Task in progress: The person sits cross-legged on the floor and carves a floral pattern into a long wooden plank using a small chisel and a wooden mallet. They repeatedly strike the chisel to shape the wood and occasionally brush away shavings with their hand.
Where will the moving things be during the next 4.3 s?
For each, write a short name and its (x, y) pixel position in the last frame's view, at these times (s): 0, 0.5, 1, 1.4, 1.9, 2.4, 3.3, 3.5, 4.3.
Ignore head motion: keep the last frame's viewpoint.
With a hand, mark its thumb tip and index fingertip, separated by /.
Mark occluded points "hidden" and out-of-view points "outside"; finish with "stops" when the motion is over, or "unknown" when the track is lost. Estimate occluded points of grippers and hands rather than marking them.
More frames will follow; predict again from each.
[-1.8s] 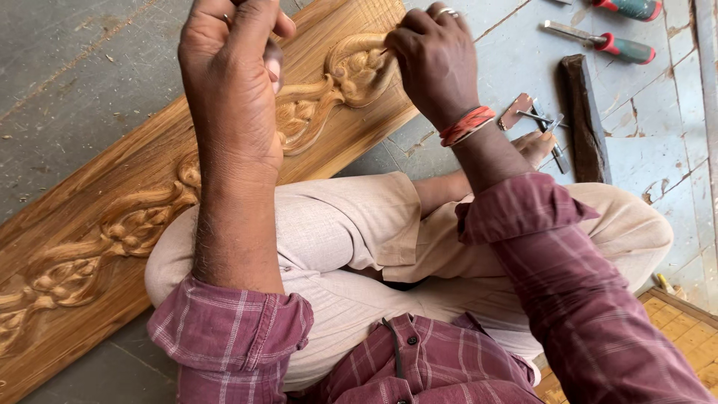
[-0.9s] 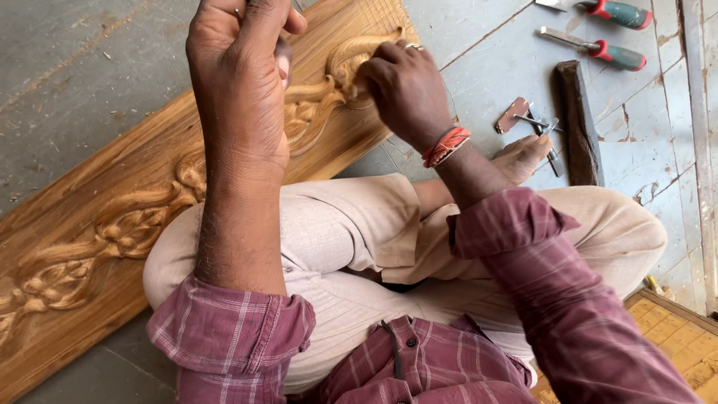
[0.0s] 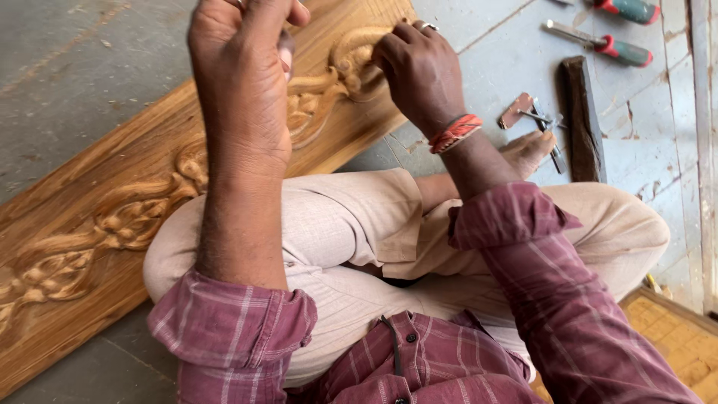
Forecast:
small folded reddish-brown sandpaper piece: hidden hidden hidden hidden hidden hidden hidden (412, 31) (428, 32)
left hand: outside/(290, 15) outside/(292, 17) outside/(291, 13) outside/(293, 17) outside/(288, 8) outside/(287, 17) outside outside outside
right hand: (383, 57)/(386, 63) (357, 52)/(356, 50) (363, 37)/(360, 37) (361, 47)/(365, 47) (362, 77)/(374, 75) (366, 64)/(371, 68) (377, 39)/(369, 43) (414, 21)/(414, 31) (427, 15)/(425, 25)

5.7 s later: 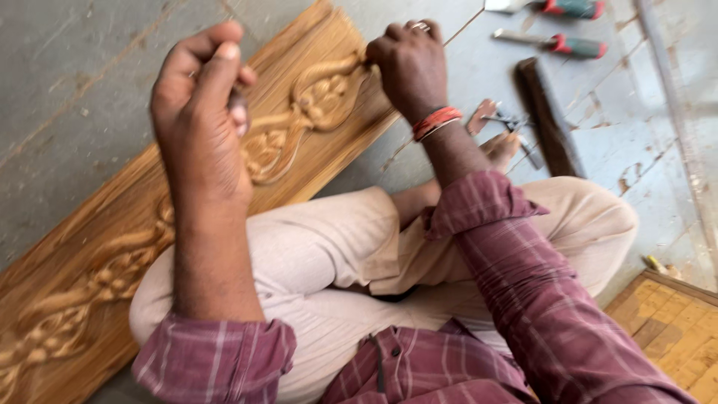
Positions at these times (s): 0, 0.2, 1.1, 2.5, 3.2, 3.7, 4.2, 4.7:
small thin metal carving chisel: hidden hidden (357, 155) (335, 119) (338, 121) (340, 122) (335, 118) (332, 115)
small folded reddish-brown sandpaper piece: (367, 62) (367, 61) (441, 158) stops
left hand: (229, 46)/(233, 33) (236, 55)/(240, 44) (343, 142)/(351, 138) (159, 50)/(182, 57) (155, 55)/(191, 64) (150, 56)/(189, 58) (155, 58)/(197, 68) (160, 59)/(190, 71)
right hand: (373, 51)/(370, 60) (384, 57)/(382, 65) (373, 165)/(368, 151) (331, 118)/(337, 116) (332, 121)/(338, 119) (336, 122)/(342, 120) (333, 118)/(336, 117) (331, 117)/(333, 114)

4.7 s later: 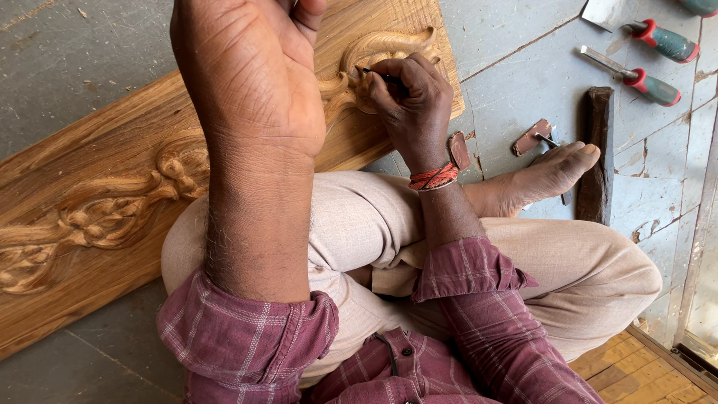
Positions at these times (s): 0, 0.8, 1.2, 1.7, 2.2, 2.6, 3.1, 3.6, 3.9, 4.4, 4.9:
small thin metal carving chisel: (376, 74) (393, 51) (381, 66) (371, 75) (377, 68) (384, 58) (426, 60) (440, 44) stops
right hand: (374, 75)/(377, 73) (392, 59)/(394, 52) (378, 69)/(378, 63) (372, 76)/(373, 69) (374, 70)/(377, 62) (382, 61)/(384, 55) (422, 57)/(423, 57) (447, 49)/(447, 50) (445, 50)/(446, 48) (444, 48)/(445, 46) (442, 51)/(444, 52)

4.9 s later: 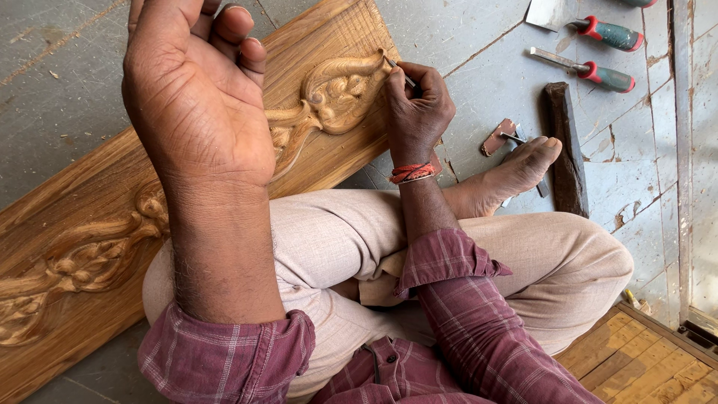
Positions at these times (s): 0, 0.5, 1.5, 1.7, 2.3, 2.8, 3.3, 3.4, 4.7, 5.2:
small thin metal carving chisel: (394, 65) (352, 94) (344, 88) (347, 87) (351, 84) (360, 83) (704, 60) (698, 98) (530, 89) (365, 107)
small folded reddish-brown sandpaper piece: (435, 164) (435, 164) (435, 164) (435, 164) (435, 164) (435, 164) hidden hidden hidden (337, 79)
left hand: outside outside/(194, 2) outside outside outside outside (448, 164)/(452, 152) (444, 174)/(440, 164) (334, 95)/(342, 87) (330, 91)/(338, 75)
right hand: (398, 70)/(400, 72) (349, 92)/(353, 90) (340, 90)/(345, 84) (341, 90)/(347, 85) (348, 87)/(354, 84) (357, 88)/(362, 85) (685, 98)/(679, 88) (694, 114)/(687, 104) (531, 101)/(532, 92) (366, 110)/(369, 102)

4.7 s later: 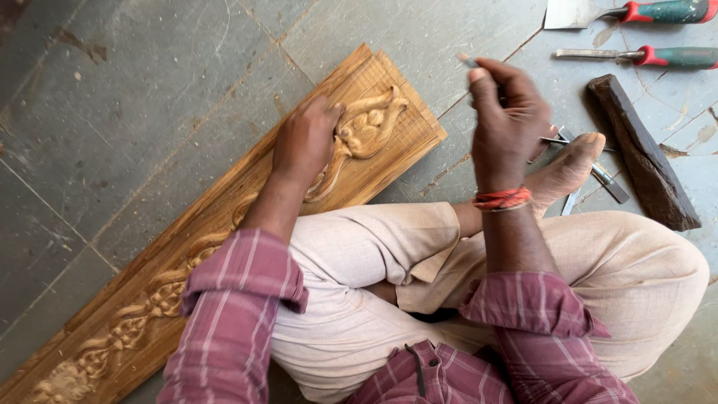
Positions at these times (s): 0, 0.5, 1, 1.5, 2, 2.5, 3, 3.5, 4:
small thin metal carving chisel: (472, 65) (355, 125) (346, 131) (359, 118) (373, 113) (384, 110) (389, 107) (391, 104) (415, 77)
right hand: (477, 75)/(478, 67) (356, 127)/(358, 120) (346, 131)/(350, 127) (356, 120)/(360, 117) (370, 115)/(376, 114) (383, 111)/(387, 110) (385, 107)/(390, 107) (388, 104)/(393, 105) (420, 85)/(420, 86)

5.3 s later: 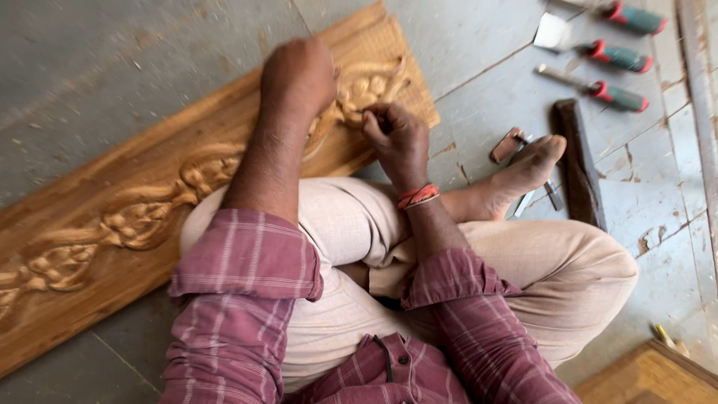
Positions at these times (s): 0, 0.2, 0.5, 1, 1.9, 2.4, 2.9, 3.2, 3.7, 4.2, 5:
small thin metal carving chisel: (369, 112) (366, 116) (367, 114) (370, 117) (370, 117) (369, 114) (370, 111) (373, 107) (375, 110) (380, 112) (386, 97)
right hand: (368, 114)/(370, 111) (366, 113)/(368, 112) (366, 114)/(368, 113) (367, 116)/(368, 115) (371, 116)/(372, 117) (369, 114)/(369, 113) (371, 112)/(372, 110) (372, 109)/(373, 107) (374, 110)/(374, 108) (375, 109)/(375, 108) (388, 101)/(388, 92)

